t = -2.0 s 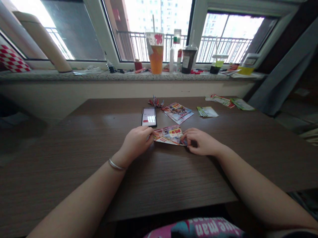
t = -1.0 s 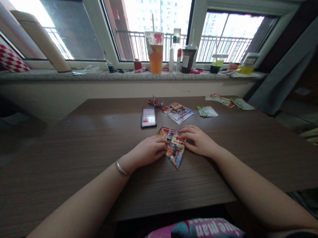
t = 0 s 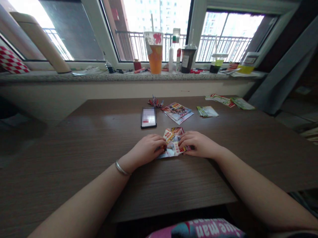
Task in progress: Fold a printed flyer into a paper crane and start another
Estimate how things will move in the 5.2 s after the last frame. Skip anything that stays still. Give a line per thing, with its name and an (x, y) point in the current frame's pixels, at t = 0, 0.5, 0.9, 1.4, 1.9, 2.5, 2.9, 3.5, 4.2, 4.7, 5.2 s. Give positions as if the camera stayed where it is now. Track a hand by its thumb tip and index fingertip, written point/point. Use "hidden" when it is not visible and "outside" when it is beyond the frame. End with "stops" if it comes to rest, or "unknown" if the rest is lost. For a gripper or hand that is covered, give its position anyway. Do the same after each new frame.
colorful folded flyer: (172, 143) (175, 141) (179, 138) (181, 138) (182, 138) (184, 139) (184, 139) (181, 136) (181, 138) stops
left hand: (165, 150)/(168, 148) (165, 150)/(169, 146) (166, 153)/(173, 145) (169, 161)/(175, 142) (170, 163)/(176, 145) (167, 162)/(176, 147) (166, 158)/(175, 150) (166, 159)/(176, 149) (166, 156)/(171, 153) (168, 158)/(175, 151) (170, 156)/(173, 152)
right hand: (184, 154)/(179, 151) (183, 150)/(182, 151) (183, 142)/(181, 141) (185, 140)/(184, 139) (186, 138)/(187, 139) (189, 140)/(193, 141) (189, 137)/(190, 134) (179, 147)/(177, 147) (180, 146)/(180, 148) (178, 144)/(181, 144) (177, 144)/(181, 144)

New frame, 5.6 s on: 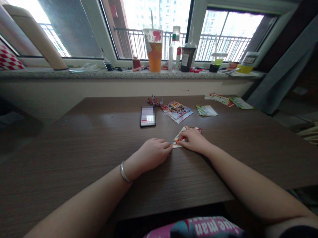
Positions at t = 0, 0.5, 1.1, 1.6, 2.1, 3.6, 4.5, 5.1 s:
colorful folded flyer: (179, 138) (179, 138) (180, 138) (177, 138) (174, 136) (174, 136) (172, 136) (170, 132)
left hand: (169, 154)/(170, 152) (167, 154)/(168, 154) (164, 149)/(168, 149) (168, 150)/(170, 151) (170, 152)/(172, 151) (172, 152)/(176, 146) (171, 153)/(175, 142) (171, 151)/(172, 140)
right hand: (177, 142)/(180, 142) (177, 142)/(181, 143) (178, 143)/(181, 143) (174, 145)/(175, 144) (176, 141)/(177, 124) (180, 138)/(179, 138) (178, 137)/(175, 134) (174, 150)/(171, 151)

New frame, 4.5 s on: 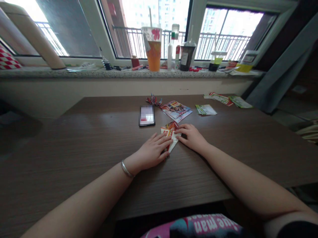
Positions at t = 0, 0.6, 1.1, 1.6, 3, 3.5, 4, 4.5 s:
left hand: (170, 153)/(174, 142) (169, 150)/(171, 139) (169, 150)/(171, 139) (169, 150)/(172, 139) (168, 154)/(171, 140) (166, 150)/(169, 143) (164, 143)/(165, 144) (163, 143)/(163, 144)
right hand: (177, 137)/(174, 134) (173, 150)/(169, 151) (174, 150)/(171, 150) (176, 143)/(175, 143) (183, 132)/(182, 132) (175, 139)/(172, 136) (174, 140)/(174, 142) (179, 141)/(178, 142)

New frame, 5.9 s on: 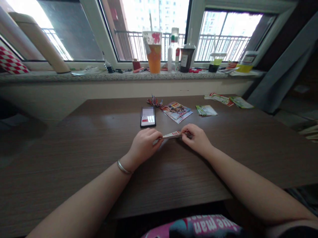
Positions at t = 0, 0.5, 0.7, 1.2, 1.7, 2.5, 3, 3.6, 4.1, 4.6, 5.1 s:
colorful folded flyer: (172, 136) (169, 136) (170, 137) (166, 136) (167, 135) (169, 144) (169, 141) (168, 139) (171, 138) stops
left hand: (162, 139)/(161, 140) (164, 142)/(161, 145) (164, 143)/(162, 146) (156, 142)/(154, 145) (163, 150)/(164, 149) (167, 154)/(171, 143) (164, 147)/(167, 135) (164, 144)/(167, 133) (163, 144)/(164, 133) (163, 145)/(166, 133) (162, 137)/(164, 129)
right hand: (183, 135)/(182, 135) (177, 140)/(176, 142) (178, 139)/(177, 141) (185, 134)/(183, 135) (177, 142)/(177, 141) (174, 149)/(173, 135) (174, 152)/(171, 137) (177, 144)/(173, 137) (183, 139)/(181, 135) (182, 139)/(178, 135) (181, 143)/(177, 135)

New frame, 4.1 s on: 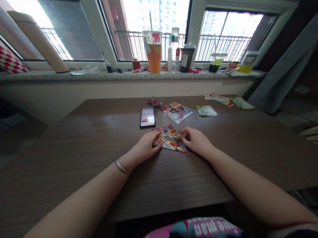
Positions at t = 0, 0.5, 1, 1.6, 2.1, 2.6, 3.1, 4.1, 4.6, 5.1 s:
left hand: (162, 145)/(163, 133) (162, 146)/(165, 133) (161, 138)/(163, 129) (163, 144)/(166, 142) (163, 153)/(169, 145) (165, 159)/(171, 145) (161, 157)/(171, 143) (157, 149)/(166, 146) (156, 152)/(161, 139) (155, 148)/(161, 141)
right hand: (183, 139)/(181, 136) (182, 140)/(178, 135) (181, 144)/(177, 136) (181, 143)/(177, 135) (181, 143)/(177, 134) (183, 141)/(180, 136) (184, 139)/(181, 137) (181, 144)/(179, 145) (180, 150)/(177, 136) (180, 153)/(175, 149)

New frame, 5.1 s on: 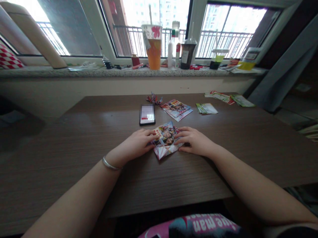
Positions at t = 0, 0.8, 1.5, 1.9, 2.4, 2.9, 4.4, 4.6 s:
colorful folded flyer: (166, 139) (165, 138) (163, 134) (166, 131) (166, 138) stops
left hand: (154, 145)/(161, 138) (158, 150)/(158, 127) (153, 132)/(154, 129) (153, 133)/(153, 128) (153, 136)/(159, 131) (164, 150)/(173, 149) (168, 156)/(176, 148) (169, 157)/(177, 148)
right hand: (179, 150)/(174, 146) (178, 144)/(174, 145) (179, 138)/(177, 139) (184, 138)/(182, 139) (181, 142)/(179, 142) (181, 142)/(178, 142) (177, 136)/(178, 136) (177, 135)/(178, 136)

